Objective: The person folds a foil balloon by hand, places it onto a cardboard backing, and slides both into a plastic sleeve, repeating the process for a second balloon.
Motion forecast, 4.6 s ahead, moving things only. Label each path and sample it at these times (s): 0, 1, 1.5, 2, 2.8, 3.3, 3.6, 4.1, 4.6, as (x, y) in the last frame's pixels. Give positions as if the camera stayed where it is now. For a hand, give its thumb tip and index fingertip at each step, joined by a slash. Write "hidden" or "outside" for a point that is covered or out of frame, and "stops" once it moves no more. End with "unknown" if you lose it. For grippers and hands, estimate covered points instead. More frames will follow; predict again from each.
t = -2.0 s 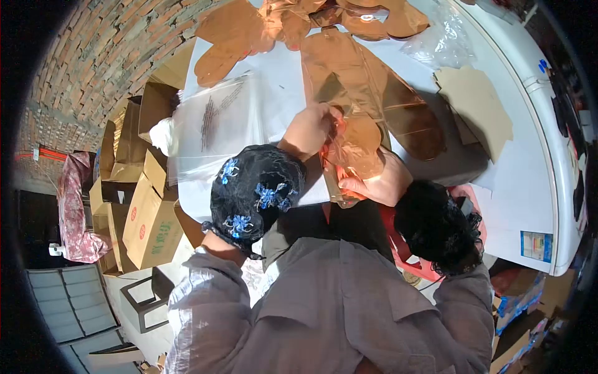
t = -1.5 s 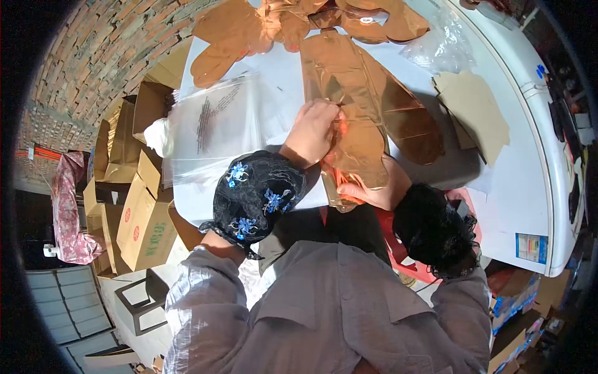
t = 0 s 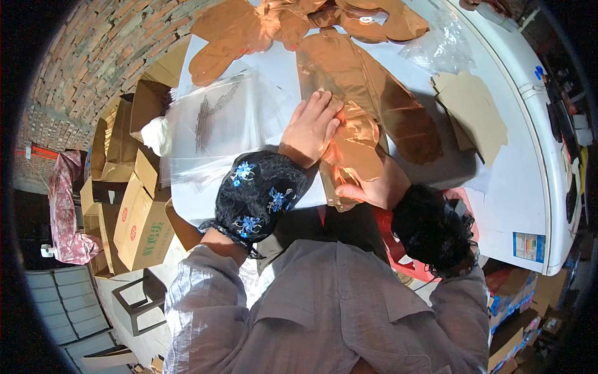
copper foil balloon: (351, 117) (352, 110) (350, 103) (350, 99) (359, 114) (353, 112) (343, 107) (338, 109) (339, 110)
left hand: (337, 122)/(339, 103) (345, 132)/(338, 104) (328, 78)/(309, 55) unknown
right hand: (340, 189)/(343, 155) (349, 179)/(348, 143) (351, 181)/(352, 146) (351, 180)/(351, 147) (420, 149)/(439, 128) (428, 137)/(435, 130) (388, 128)/(397, 108) (352, 152)/(349, 144) (360, 163)/(359, 156)

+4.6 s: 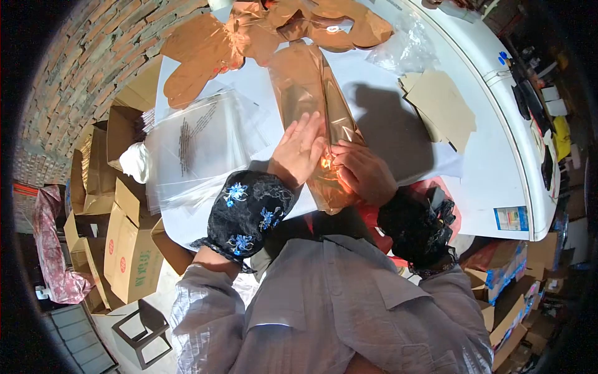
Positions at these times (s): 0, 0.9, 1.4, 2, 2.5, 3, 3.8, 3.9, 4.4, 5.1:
left hand: (321, 142)/(320, 119) (306, 142)/(319, 112) (310, 123)/(318, 96) (305, 104)/(314, 88) (308, 108)/(315, 92) (310, 109)/(314, 88) (296, 109)/(308, 87) (292, 110)/(305, 87) (289, 142)/(297, 119) (303, 152)/(309, 127)
right hand: (342, 168)/(341, 162) (355, 163)/(350, 153) (342, 175)/(334, 148) (336, 171)/(328, 145) (329, 152)/(320, 127) (317, 83)/(318, 60) (324, 174)/(319, 136) (324, 174)/(319, 135) (324, 169)/(317, 133) (320, 173)/(318, 135)

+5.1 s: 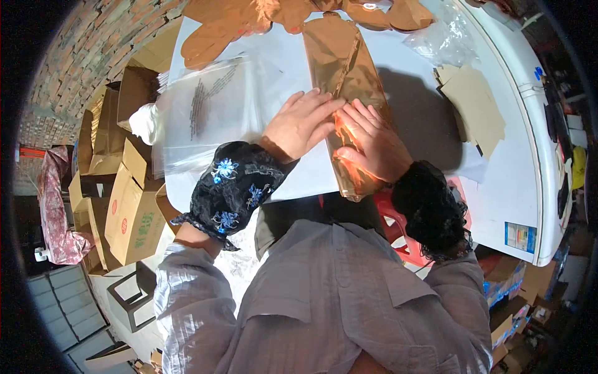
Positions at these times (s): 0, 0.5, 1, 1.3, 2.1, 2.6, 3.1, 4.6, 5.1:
copper foil balloon: (349, 101) (352, 98) (360, 105) (354, 107) (357, 134) (361, 142) (364, 147) (348, 77) (361, 136)
beige cardboard backing sheet: (474, 107) (474, 107) (474, 107) (474, 103) (328, 78) (331, 76) (332, 79) (309, 69) (331, 78)
left hand: (326, 127)/(337, 101) (330, 132)/(335, 114) (333, 134)/(337, 118) (331, 135)/(334, 120) (332, 137)/(329, 122) (339, 166)/(337, 120) (352, 189)/(358, 138) (327, 100)/(326, 101) (325, 128)/(335, 115)
right hand: (341, 153)/(344, 111) (341, 156)/(346, 112) (446, 136)/(459, 102) (489, 151)/(491, 128) (378, 108)/(364, 86) (371, 108)/(361, 87) (370, 108)/(362, 87) (386, 94)/(382, 86) (379, 93)/(367, 82)

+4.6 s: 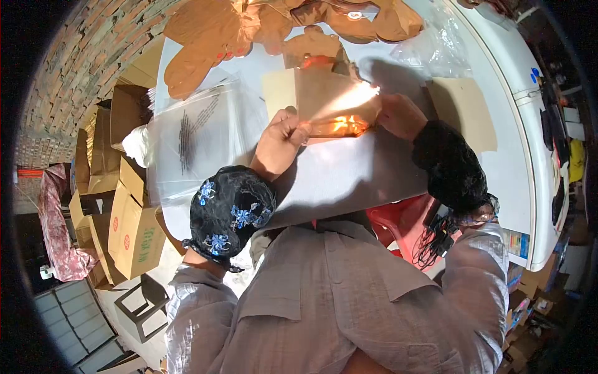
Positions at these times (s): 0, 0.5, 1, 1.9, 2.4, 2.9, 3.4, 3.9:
copper foil balloon: (332, 101) (345, 166) (345, 166) (327, 93) (324, 87) (322, 82) stops
beige cardboard backing sheet: (292, 93) (314, 102) (313, 96) (301, 87) (298, 87) (298, 87) (298, 87) (313, 90)
left hand: (309, 131)/(309, 131) (309, 160)/(317, 147) (306, 150)/(311, 141) (305, 118)/(296, 111) (305, 119)/(286, 104) (329, 117)/(322, 88) (320, 104)/(306, 76) (320, 105)/(305, 77)
right hand: (371, 114)/(368, 105) (364, 117)/(350, 107) (363, 110)/(351, 101) (369, 98)/(363, 80) (331, 150)/(320, 116) (335, 147)/(330, 109) (339, 139)/(333, 104) (355, 73)/(358, 58)

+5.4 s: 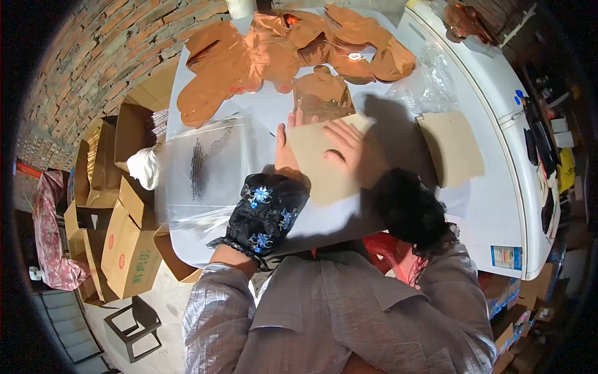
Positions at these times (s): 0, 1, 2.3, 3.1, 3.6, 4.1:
copper foil balloon: (322, 96) (321, 94) (325, 90) (336, 96) (336, 130) (337, 135)
beige cardboard backing sheet: (335, 157) (334, 150) (335, 144) (334, 147) (336, 166) (336, 166)
left hand: (318, 146)/(313, 118) (290, 110)/(286, 93) (306, 91)/(300, 91) (317, 101)/(324, 100) (312, 149)/(321, 136) (320, 178)/(333, 148)
right hand: (331, 150)/(331, 127) (319, 147)/(322, 122) (322, 144)/(325, 121) (322, 146)/(326, 124) (334, 157)/(339, 143) (359, 151)/(356, 141)

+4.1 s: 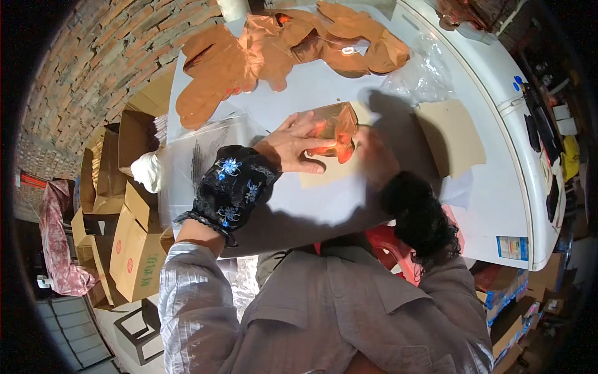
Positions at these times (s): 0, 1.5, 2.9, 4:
beige cardboard backing sheet: (332, 164) (332, 164) (415, 177) (434, 151)
left hand: (317, 172)/(329, 142) (324, 140)/(316, 114) (324, 141)/(319, 115) (330, 149)/(323, 121)
right hand: (355, 144)/(352, 135) (330, 135)/(331, 110) (459, 177)/(456, 170) (360, 162)/(356, 149)

